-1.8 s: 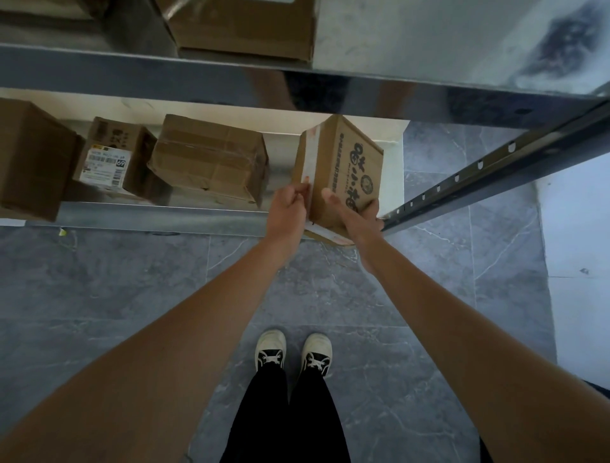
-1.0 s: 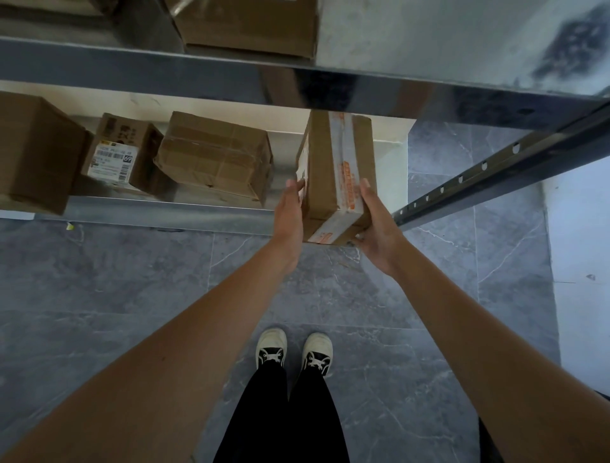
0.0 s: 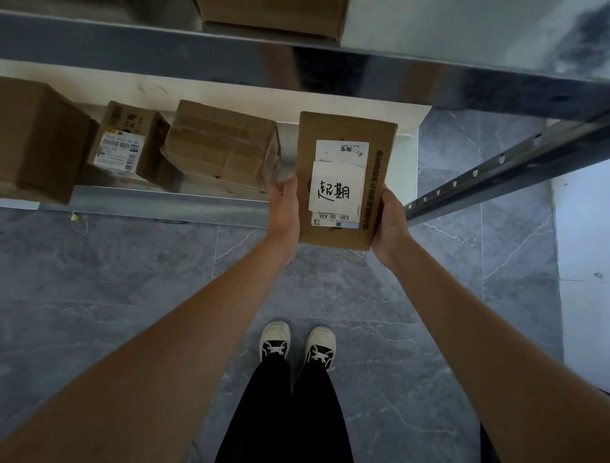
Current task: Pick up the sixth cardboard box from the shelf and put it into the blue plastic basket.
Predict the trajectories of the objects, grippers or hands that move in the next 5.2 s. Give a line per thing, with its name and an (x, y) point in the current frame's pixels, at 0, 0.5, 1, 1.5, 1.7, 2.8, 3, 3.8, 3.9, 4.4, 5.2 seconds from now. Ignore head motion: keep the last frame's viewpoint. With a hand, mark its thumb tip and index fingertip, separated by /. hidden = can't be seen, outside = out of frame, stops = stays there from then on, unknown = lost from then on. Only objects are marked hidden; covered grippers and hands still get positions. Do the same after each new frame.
cardboard box with white-orange tape and handwritten note: (343, 181) (347, 210) (441, 326) outside outside outside outside outside outside outside outside
left hand: (298, 178)/(297, 180) (291, 187)/(296, 190) (385, 266)/(384, 272) outside/(573, 391) outside outside outside outside outside outside outside
right hand: (377, 191)/(355, 192) (380, 223)/(371, 201) (451, 326)/(447, 292) outside outside outside outside outside outside outside outside

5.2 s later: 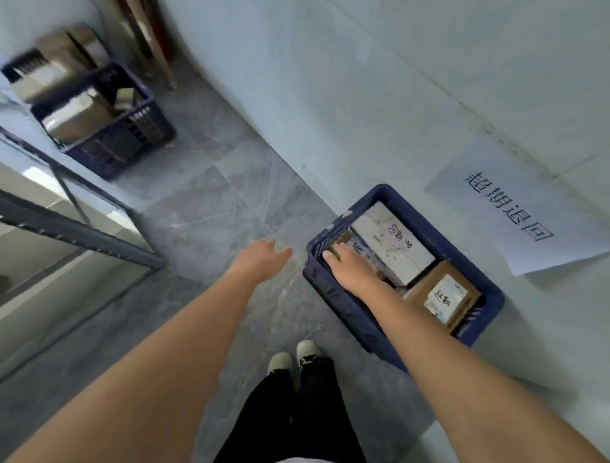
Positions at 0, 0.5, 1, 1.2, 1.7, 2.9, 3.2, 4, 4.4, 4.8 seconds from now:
left hand: (290, 247)/(271, 241) (54, 297)/(44, 296) outside outside outside outside outside outside outside outside
right hand: (325, 251)/(334, 244) (95, 283)/(125, 269) outside outside outside outside outside outside outside outside

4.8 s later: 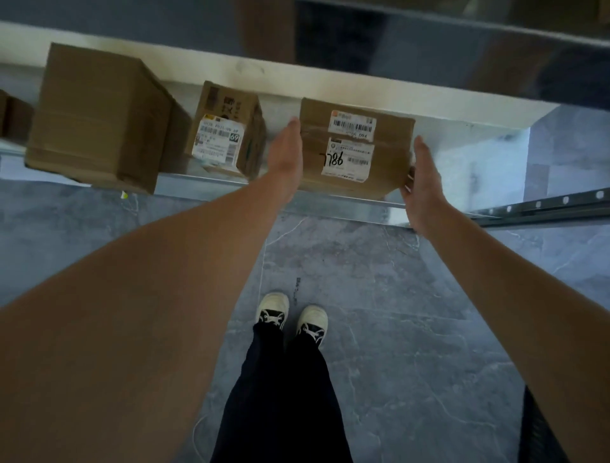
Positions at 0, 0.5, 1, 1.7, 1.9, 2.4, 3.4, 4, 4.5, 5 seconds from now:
small narrow cardboard box with shipping labels: (226, 131) (226, 131) (236, 128) (242, 129) (243, 125) (236, 132) (223, 131) stops
large cardboard box with handwritten shipping label: (100, 118) (100, 118) (100, 118) (100, 118) (100, 118) (100, 118) (100, 118) (101, 115) (79, 115) (67, 115)
left hand: (298, 119)/(311, 139) (162, 133)/(179, 136) (185, 127)/(214, 140) (177, 117)/(212, 121) (195, 130)/(218, 141) (191, 130)/(194, 144) (7, 130)/(2, 114) (12, 124)/(36, 120) outside/(21, 101) outside
right hand: (414, 138)/(398, 148) (256, 148)/(256, 158) (254, 129)/(226, 136) (257, 121)/(236, 137) (261, 131)/(238, 140) (251, 139)/(249, 152) (96, 135)/(116, 148) (122, 130)/(151, 137) (122, 119)/(117, 131) (122, 107)/(106, 110)

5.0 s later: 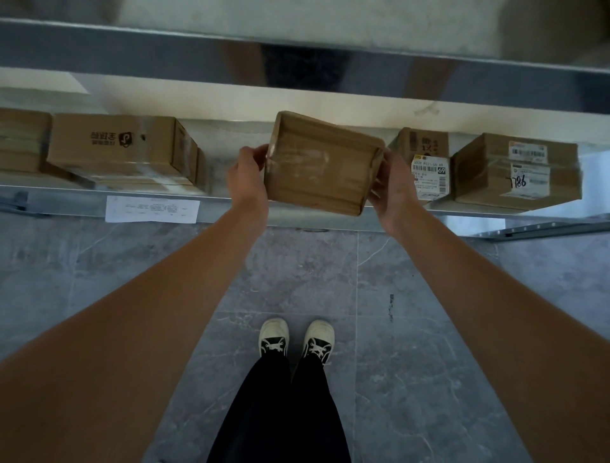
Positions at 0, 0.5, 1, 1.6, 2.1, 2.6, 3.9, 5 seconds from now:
large cardboard box with handwritten shipping label: (324, 163) (330, 155) (330, 167) (324, 164) (329, 158) (341, 164) (397, 171) (397, 171)
long cardboard box with printed logo and numbered label: (123, 149) (123, 149) (123, 149) (123, 149) (123, 149) (123, 149) (195, 147) (182, 164)
left hand: (252, 155)/(274, 149) (255, 146)/(285, 145) (270, 156)/(289, 154) (272, 160)/(293, 165) (289, 144)/(308, 155) (304, 147)/(313, 155) (23, 140)/(48, 148) (23, 128)/(67, 143)
right hand: (380, 153)/(362, 157) (376, 171)/(370, 169) (377, 155)/(361, 168) (371, 152)/(353, 161) (378, 145)/(349, 161) (381, 148)/(359, 165) (161, 146)/(190, 157) (160, 133)/(163, 150)

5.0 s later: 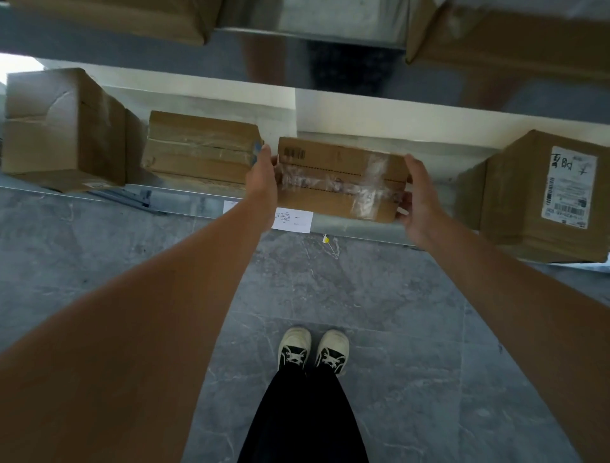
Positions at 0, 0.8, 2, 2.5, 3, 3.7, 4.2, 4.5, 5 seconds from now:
long cardboard box with printed logo and numbered label: (341, 179) (346, 177) (363, 169) (385, 169) stops
cardboard box with blue tape: (201, 149) (201, 149) (201, 149) (201, 149) (219, 147) (225, 150) (222, 167) (223, 167) (218, 155)
left hand: (271, 146)/(288, 160) (272, 164)/(290, 174) (300, 149)/(306, 160) (116, 142)/(130, 148) (127, 155)/(143, 165) (115, 138)/(140, 137) (124, 146)/(145, 150) (134, 147)/(153, 155) (131, 138)/(152, 141)
right hand: (399, 158)/(388, 174) (419, 168)/(399, 175) (421, 156)/(417, 167) (265, 183)/(277, 181) (223, 154)/(247, 169) (252, 140)/(245, 154) (262, 146)/(253, 161) (261, 147)/(253, 162) (264, 135)/(253, 152)

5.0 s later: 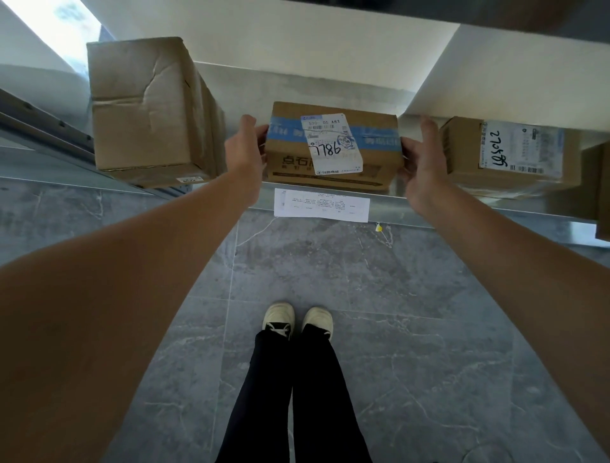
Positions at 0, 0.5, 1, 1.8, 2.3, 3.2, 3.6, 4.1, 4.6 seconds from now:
creased cardboard box with handwritten note: (150, 112) (150, 112) (150, 112) (150, 112) (184, 123) (206, 123) (212, 135) (201, 141) (180, 155)
left hand: (254, 126)/(277, 129) (261, 133)/(279, 135) (230, 134)/(238, 125) (62, 131)/(83, 131) (99, 119)/(134, 132) (129, 106)/(151, 107) (156, 98)/(161, 125) (115, 114)/(129, 114) (55, 101)/(104, 100)
right hand: (414, 122)/(384, 141) (408, 124)/(383, 144) (380, 119)/(399, 120) (141, 110)/(192, 114) (181, 118)/(223, 119) (183, 77)/(218, 108) (237, 132)/(242, 136) (230, 117)/(198, 129) (217, 149)/(204, 152)

